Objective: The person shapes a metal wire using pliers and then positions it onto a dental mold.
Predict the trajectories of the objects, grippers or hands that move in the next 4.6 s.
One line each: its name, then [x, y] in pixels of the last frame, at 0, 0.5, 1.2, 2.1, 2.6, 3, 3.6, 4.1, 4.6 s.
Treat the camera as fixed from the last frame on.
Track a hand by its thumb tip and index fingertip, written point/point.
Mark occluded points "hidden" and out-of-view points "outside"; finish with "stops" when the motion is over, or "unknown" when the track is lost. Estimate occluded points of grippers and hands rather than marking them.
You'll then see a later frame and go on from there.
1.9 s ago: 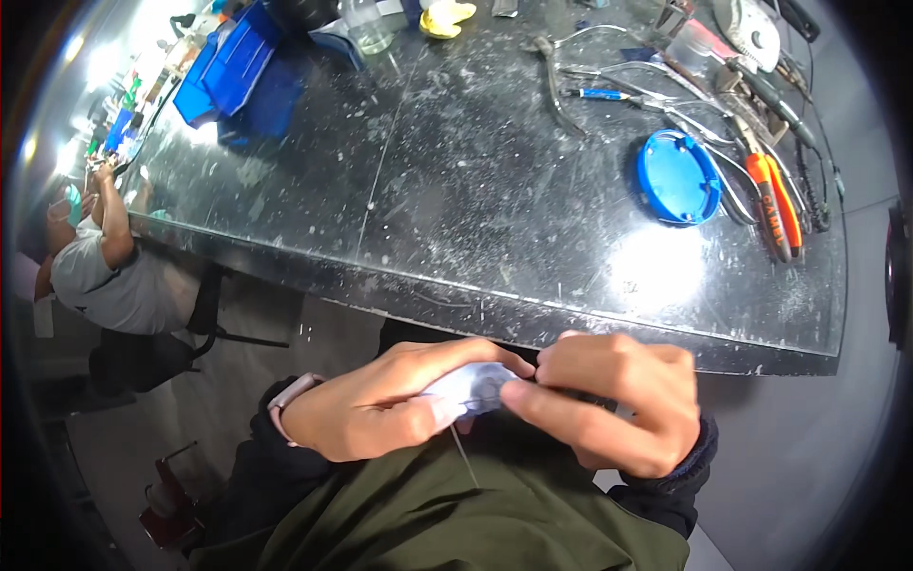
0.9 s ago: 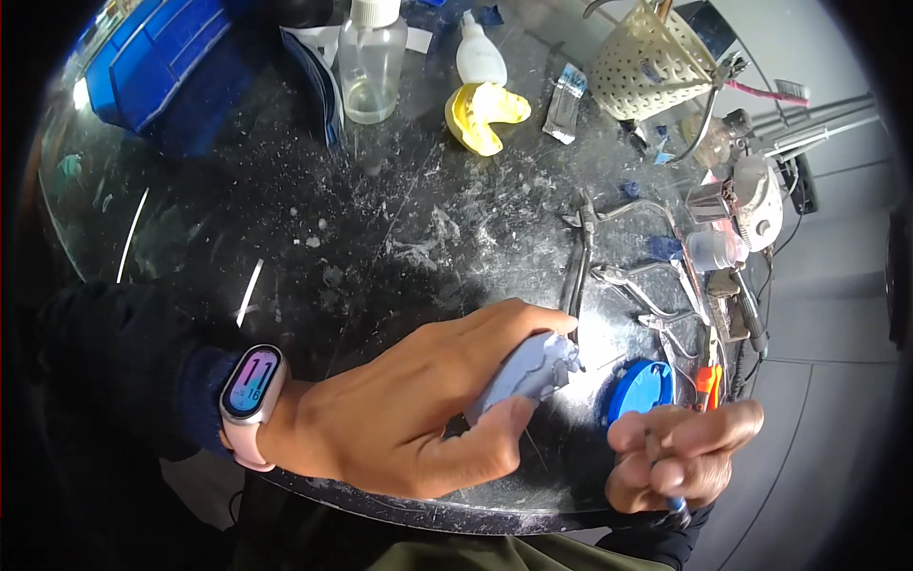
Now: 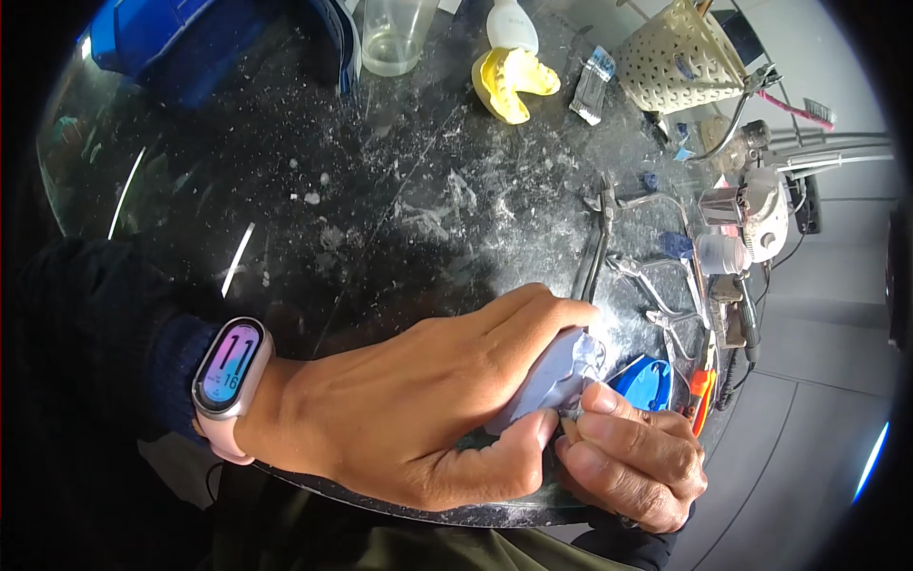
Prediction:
pale blue dental mold: [556, 374] [555, 378] [556, 379] [552, 375] [528, 296] [421, 388] stops
thin metal wire: [582, 374] [586, 375] [585, 379] [587, 394] [568, 484] [604, 541] [505, 557] [417, 479] [438, 498]
short blue pencil: [575, 438] [576, 439] [572, 439] [695, 442] outside outside outside [481, 410] [481, 410]
round blue plastic lid: [642, 385] [642, 385] [642, 385] [642, 385] [642, 385] [642, 385] [642, 385] [644, 417] [566, 434]
silver steel pliers: [666, 325] [666, 325] [666, 325] [666, 325] [666, 325] [666, 325] [666, 325] [666, 325] [650, 348]
left hand: [502, 451]/[588, 315] [510, 455]/[588, 317] [504, 451]/[594, 319] [527, 438]/[571, 334] [516, 377]/[534, 193] [425, 384]/[495, 268] [494, 567]/[503, 557] [417, 465]/[406, 465] [421, 491]/[411, 492]
right hand: [551, 451]/[569, 455] [545, 445]/[569, 453] [556, 448]/[576, 456] [594, 406]/[629, 407] [612, 500]/[662, 555] [577, 550]/outside [492, 533]/outside [656, 422]/[677, 409] [643, 401]/[668, 395]

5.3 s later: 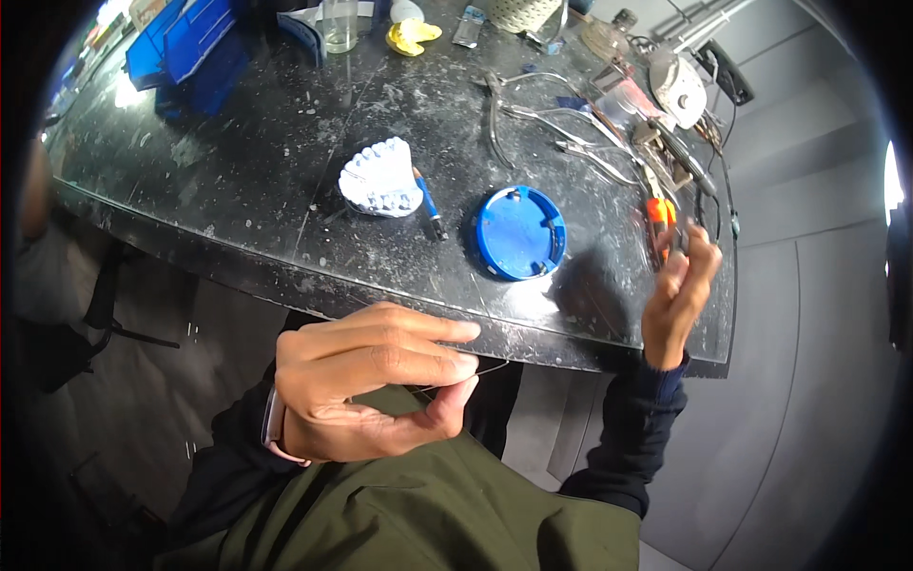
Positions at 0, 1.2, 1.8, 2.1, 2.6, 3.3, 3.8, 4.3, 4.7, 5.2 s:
thin metal wire: [478, 373] [542, 411] [561, 424] [557, 490] [537, 469] [516, 379] [510, 364] [497, 368] [470, 384] [454, 381]
silver steel pliers: [679, 240] [558, 431] [570, 443] [558, 482] [542, 466] [525, 392] [518, 384] [508, 382] [520, 383] [509, 384]
left hand: [451, 374]/[457, 369] [542, 477]/[542, 482] [553, 482]/[563, 465] [543, 496]/[556, 484] [516, 478]/[531, 468] [485, 390]/[481, 403] [485, 383]/[479, 387] [486, 381]/[493, 371] [490, 382]/[496, 371] [473, 385]/[479, 378]
right hand: [673, 255]/[673, 250] [532, 459]/[555, 409] [556, 462]/[565, 414] [542, 475]/[540, 428] [514, 470]/[519, 428] [498, 402]/[513, 400] [495, 395]/[509, 398] [486, 394]/[504, 396] [493, 392]/[509, 398] [482, 399]/[498, 396]

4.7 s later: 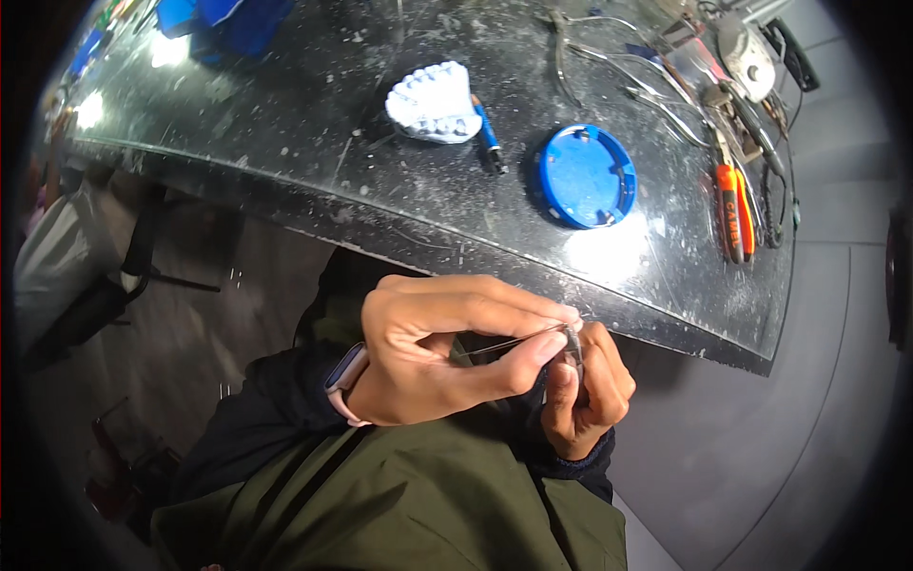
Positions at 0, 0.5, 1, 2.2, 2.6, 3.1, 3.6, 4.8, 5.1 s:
thin metal wire: [519, 340] [502, 335] [497, 342] [541, 430] [534, 407] [554, 363] [565, 392] [605, 398] [602, 348]
silver steel pliers: [572, 345] [560, 345] [556, 351] [549, 398] [548, 392] [568, 408] [564, 427] [589, 403] [595, 374]
left hand: [543, 340]/[551, 328] [524, 341]/[532, 334] [518, 348]/[524, 338] [534, 386]/[537, 374] [540, 386]/[543, 362] [519, 416]/[523, 403] [513, 433]/[513, 421] [542, 424]/[550, 405] [533, 373]/[551, 355]
right hand: [542, 353]/[558, 361] [529, 359]/[546, 358] [525, 363]/[550, 370] [534, 418]/[512, 427] [538, 416]/[521, 421] [551, 430]/[575, 410] [554, 437]/[599, 414] [566, 404]/[627, 395] [573, 389]/[626, 378]

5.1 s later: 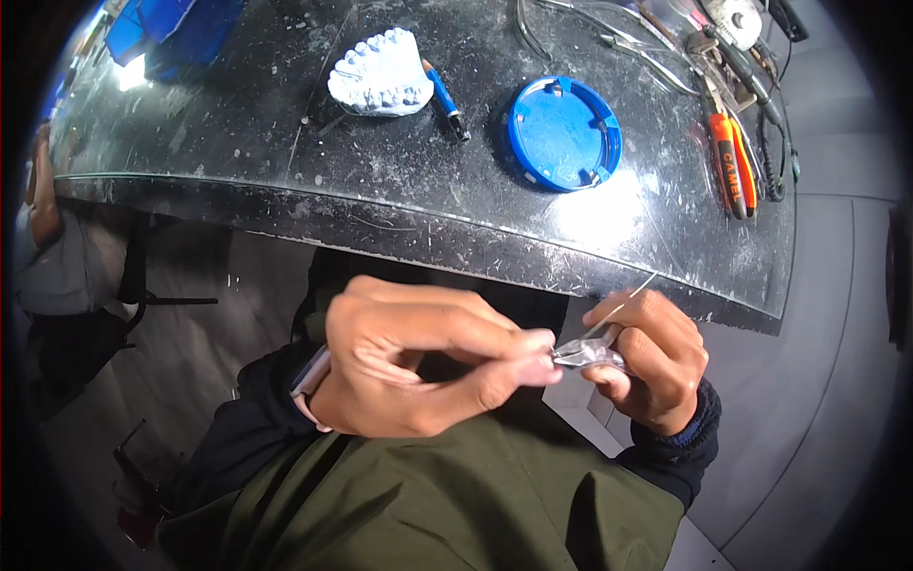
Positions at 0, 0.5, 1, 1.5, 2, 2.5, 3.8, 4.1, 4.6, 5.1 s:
thin metal wire: [596, 325] [577, 312] [580, 289] [551, 305] [553, 337] [550, 325] [554, 312] [558, 308] [574, 280] [557, 320]
silver steel pliers: [593, 353] [702, 348] [716, 352] [625, 316] [605, 325] [601, 323] [599, 319] [597, 312] [676, 306] [714, 255]
left hand: [517, 362]/[536, 341] [515, 323]/[533, 305] [553, 331]/[561, 285] [525, 329]/[523, 315] [538, 378]/[517, 331] [533, 335]/[535, 321] [540, 306]/[533, 293] [539, 301]/[536, 289] [553, 290]/[557, 269] [550, 308]/[568, 289]
right hand: [569, 371]/[628, 354] [604, 301]/[672, 342] [596, 301]/[663, 338] [595, 314]/[650, 313] [590, 333]/[632, 322] [612, 323]/[646, 330] [622, 347]/[644, 340] [618, 330]/[651, 330] [554, 335]/[610, 311] [607, 298]/[652, 286]

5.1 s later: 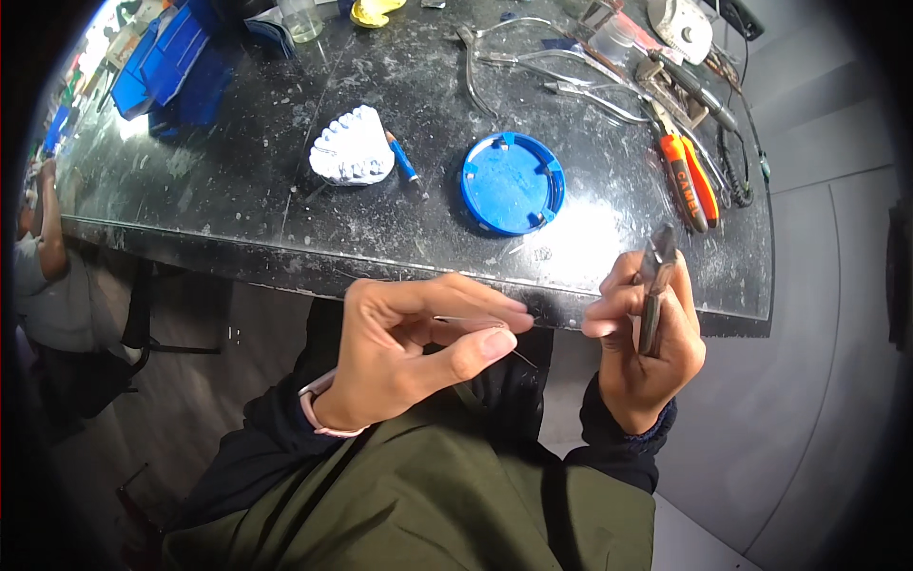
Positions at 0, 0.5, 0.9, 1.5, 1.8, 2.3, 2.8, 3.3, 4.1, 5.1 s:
thin metal wire: [506, 345] [542, 351] [549, 343] [533, 316] [496, 266] [512, 278] [522, 288] [530, 302] [512, 378] [511, 337]
silver steel pliers: [655, 271] [671, 317] [620, 249] [583, 199] [568, 299] [554, 309] [557, 312] [564, 339] [572, 367] [591, 338]
left hand: [500, 336]/[513, 318] [513, 370]/[523, 349] [497, 373]/[518, 345] [499, 346]/[516, 335] [458, 310]/[481, 290] [470, 323]/[487, 300] [479, 328]/[497, 308] [471, 334]/[506, 306] [504, 360]/[522, 346] [503, 356]/[514, 341]
right hand: [558, 324]/[597, 307] [533, 373]/[559, 335] [546, 342]/[556, 321] [543, 295]/[553, 274] [543, 345]/[587, 301] [541, 336]/[590, 314] [547, 335]/[597, 322] [553, 360]/[607, 346] [559, 369]/[623, 355] [561, 355]/[603, 325]

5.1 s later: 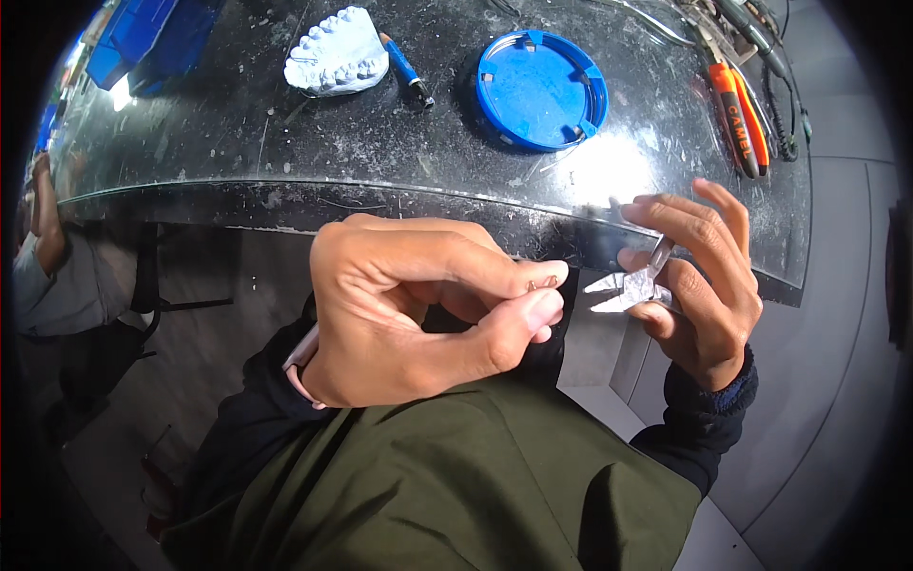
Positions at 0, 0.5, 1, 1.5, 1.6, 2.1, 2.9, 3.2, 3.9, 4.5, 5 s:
thin metal wire: [542, 283] [564, 294] [572, 307] [578, 324] [576, 334] [572, 330] [580, 341] [569, 335] [577, 322] [572, 329] [576, 338]
silver steel pliers: [636, 287] [622, 287] [619, 298] [626, 317] [627, 317] [623, 313] [628, 329] [642, 318] [626, 316] [628, 315] [626, 329]
left hand: [531, 307]/[547, 289] [542, 309]/[537, 297] [540, 316]/[541, 307] [539, 334]/[567, 301] [549, 334]/[575, 306] [543, 334]/[569, 304] [533, 351]/[570, 313] [539, 330]/[558, 295] [540, 331]/[558, 299] [526, 329]/[533, 314] [534, 346]/[536, 330]
right hand: [600, 306]/[651, 272] [590, 312]/[653, 267] [592, 310]/[658, 278] [605, 324]/[668, 289] [606, 316]/[662, 267] [609, 309]/[655, 255] [628, 297]/[668, 289] [629, 283]/[674, 274] [606, 324]/[665, 280] [600, 327]/[659, 272] [601, 325]/[665, 300]

